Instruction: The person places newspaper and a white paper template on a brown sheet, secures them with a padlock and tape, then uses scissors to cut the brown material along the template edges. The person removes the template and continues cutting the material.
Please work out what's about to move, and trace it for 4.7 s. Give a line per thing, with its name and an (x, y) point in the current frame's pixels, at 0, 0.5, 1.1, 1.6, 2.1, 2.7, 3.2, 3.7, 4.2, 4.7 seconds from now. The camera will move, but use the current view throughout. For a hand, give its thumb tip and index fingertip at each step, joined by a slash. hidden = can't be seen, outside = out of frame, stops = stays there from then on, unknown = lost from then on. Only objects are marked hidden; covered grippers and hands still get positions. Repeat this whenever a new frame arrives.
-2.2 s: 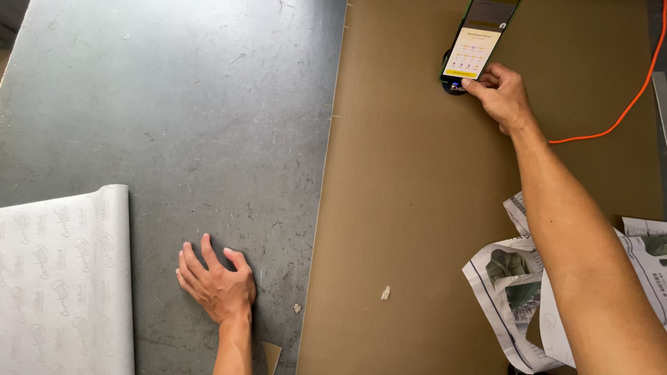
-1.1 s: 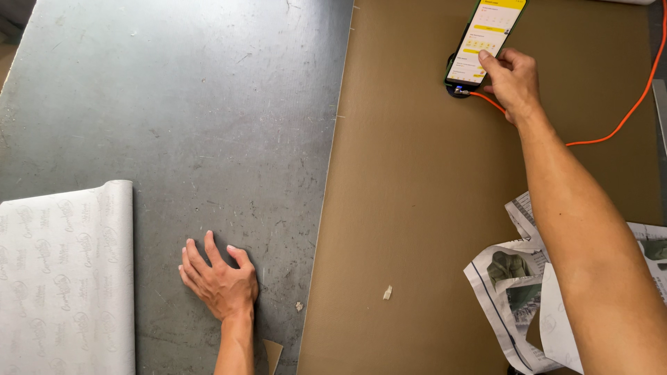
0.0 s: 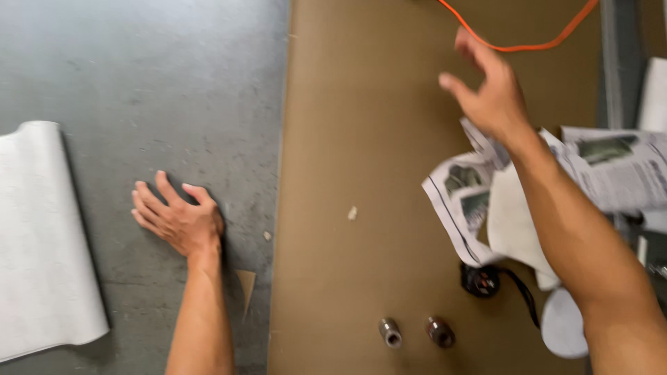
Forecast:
silver metal socket: (390, 332) (390, 332) (394, 339) (230, 230) (195, 220) (197, 221) (197, 221) (192, 216) (184, 215) (184, 215)
dark metal socket: (439, 332) (439, 332) outside (628, 331) hidden hidden hidden (664, 338) stops
left hand: (185, 187)/(158, 174) (203, 203)/(183, 172) (399, 363)/(410, 343) (241, 242)/(229, 225) (201, 221)/(175, 208) (204, 219)/(177, 204) (203, 218)/(176, 203) (200, 216)/(172, 203) (211, 197)/(177, 181) (286, 157)/(278, 139)
right hand: (448, 85)/(463, 44) (432, 358)/(455, 329) (575, 373)/(595, 373) (600, 322)/(626, 321) (633, 260)/(661, 256) (397, 22)/outside (393, 8)/outside (406, 227)/(408, 194) outside outside

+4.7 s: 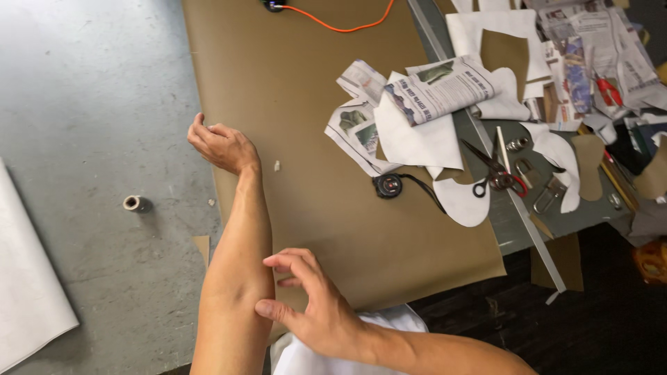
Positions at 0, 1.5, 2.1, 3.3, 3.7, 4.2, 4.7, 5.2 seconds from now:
black tape measure: (388, 185) (482, 194) (497, 158) stops
scissors with red and black handles: (494, 169) (507, 159) (523, 148) (527, 154) stops
large white-backed brown leather piece: (417, 138) (417, 138) (417, 138) (417, 138) (420, 138) (442, 112) (472, 88) (459, 130)
large folded newspaper with blue headline: (440, 90) (440, 90) (440, 90) (440, 90) (440, 90) (452, 72) (473, 44) (476, 54)
newspaper template with jacket pictures: (356, 130) (356, 130) (356, 130) (356, 130) (356, 130) (366, 120) (371, 140) (371, 140)
newspaper template with colorful ads: hidden hidden hidden hidden hidden (437, 132) (443, 135) (475, 177)
left hand: (210, 128)/(199, 116) (492, 210)/(496, 180) (505, 203)/(509, 177) (328, 139)/(321, 124) (342, 104)/(340, 98) (395, 142)/(389, 125) (430, 144)/(411, 129) (451, 177)/(445, 182)
right hand: (264, 311)/(267, 277) (503, 165)/(519, 135) (517, 154)/(525, 137) (432, 175)/(441, 143) (449, 154)/(456, 133) (484, 113)/(474, 117) (510, 82)/(501, 81) (463, 208)/(479, 140)

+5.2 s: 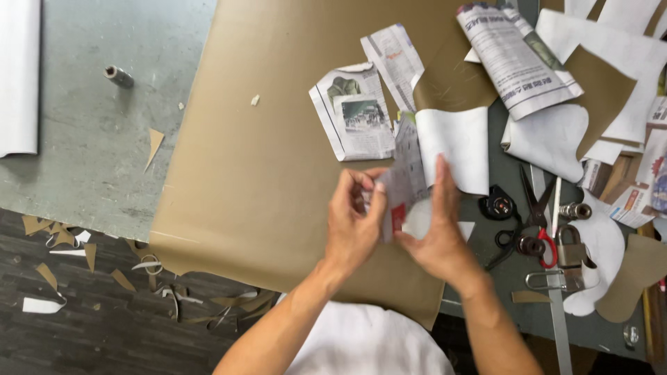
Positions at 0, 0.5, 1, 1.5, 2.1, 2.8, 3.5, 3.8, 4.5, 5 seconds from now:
newspaper template with colorful ads: (396, 198) (443, 256) (384, 186) (330, 225) (366, 242) (289, 7) (353, 85) stops
long purple and green newspaper template: (407, 135) (407, 135) (407, 135) (407, 135) (407, 135) (407, 135) (419, 173) (418, 229) (328, 258) (307, 264)
left hand: (382, 188)/(373, 190) (412, 271)/(426, 181) (343, 149)/(353, 138) (251, 204)/(260, 203) (337, 238)/(349, 236) (294, 16)/outside (401, 200)/(402, 178) (422, 269)/(431, 244) (215, 236)/(212, 225) (174, 233)/(160, 222)
right hand: (396, 234)/(444, 164) (436, 249)/(439, 209) (407, 241)/(411, 183) (397, 249)/(392, 239) (395, 250)/(389, 250) (424, 199)/(433, 174) (454, 185)/(435, 172) (457, 243)/(435, 210) (419, 286)/(423, 272) (430, 296)/(435, 297)

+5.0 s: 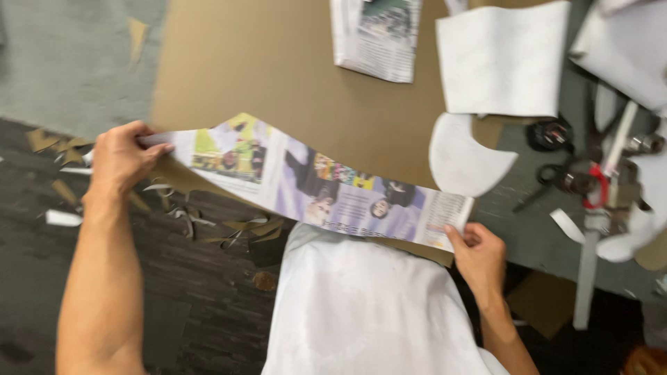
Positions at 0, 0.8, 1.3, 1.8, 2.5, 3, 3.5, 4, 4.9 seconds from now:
large white-backed brown leather piece: (501, 60) (501, 60) (501, 60) (501, 60) (501, 60) (501, 60) (516, 57) (587, 40) (582, 45)
long purple and green newspaper template: (318, 187) (323, 193) (321, 189) (401, 165) outside outside outside stops
left hand: (172, 147)/(155, 133) (234, 164)/(213, 135) (270, 185)/(234, 140) (403, 205)/(419, 167) (341, 62)/(330, 33) (355, 68)/(339, 40) (364, 83)/(346, 48) (361, 84)/(346, 50) (311, 5)/outside
right hand: (449, 228)/(454, 230) (453, 230)/(460, 240) (455, 227)/(461, 225) (415, 188)/(424, 163) outside (643, 132)/outside (448, 44)/outside (551, 21)/outside (504, 57)/(526, 15)

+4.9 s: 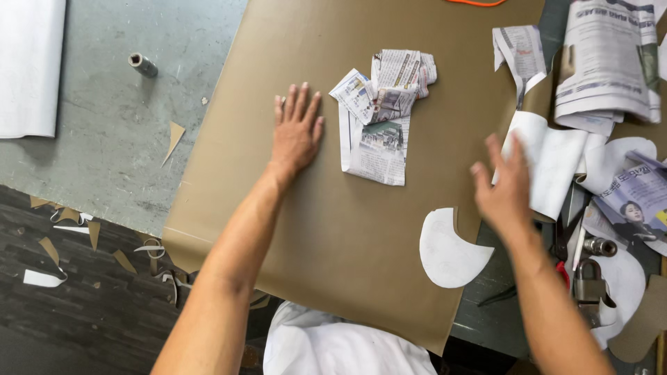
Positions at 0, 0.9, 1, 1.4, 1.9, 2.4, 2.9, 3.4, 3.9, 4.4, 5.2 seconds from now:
newspaper template with jacket pictures: (375, 144) (375, 144) (375, 144) (375, 144) (412, 234) (359, 245) (367, 250) (361, 250) (360, 255) (369, 235) (369, 235)
white crescent-shaped leather piece: (450, 253) (439, 248) (440, 249) (567, 275) (556, 273) stops
large brown leather sheet: (333, 203) (333, 203) (333, 203) (333, 203) (333, 203) (333, 203) (333, 203) (333, 203) (333, 203) (333, 203) (320, 118)
left hand: (320, 120)/(316, 92) (150, 297)/(117, 290) (186, 258)/(159, 243) (352, 181)/(333, 150) (410, 306)/(445, 279) (372, 307)/(374, 273) (293, 240)/(292, 213) (289, 247)/(288, 217) (288, 252)/(290, 219) (306, 160)/(304, 144) (311, 64)/(305, 42)
right hand: (477, 171)/(491, 143) (432, 263)/(461, 223) (434, 263)/(458, 226) (557, 279)/(606, 268) (448, 294)/(457, 269) (447, 290)/(452, 283) (447, 307)/(460, 290) (445, 306)/(460, 292) (446, 310)/(457, 302) (434, 231)/(443, 214) (435, 149)/(445, 125)

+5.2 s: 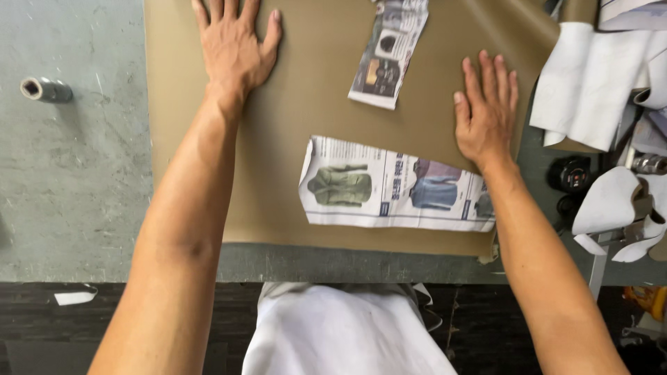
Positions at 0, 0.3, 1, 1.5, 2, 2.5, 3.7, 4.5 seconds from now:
long-shackle padlock: (628, 233) (628, 233) (628, 233) (628, 233) (628, 233) (628, 233) (647, 232) (467, 203)
newspaper template with jacket pictures: (391, 187) (391, 187) (362, 157) (362, 159) (361, 159) (359, 160) (361, 159) (363, 149)
large brown leather sheet: (318, 115) (334, 114) stops
right hand: (458, 95)/(468, 59) (461, 89)/(470, 53) (520, 225)/(533, 208) (488, 226)/(500, 198) (488, 227)/(512, 191) (491, 228)/(519, 192) (644, 236)/(666, 230) (470, 207)/(489, 199)

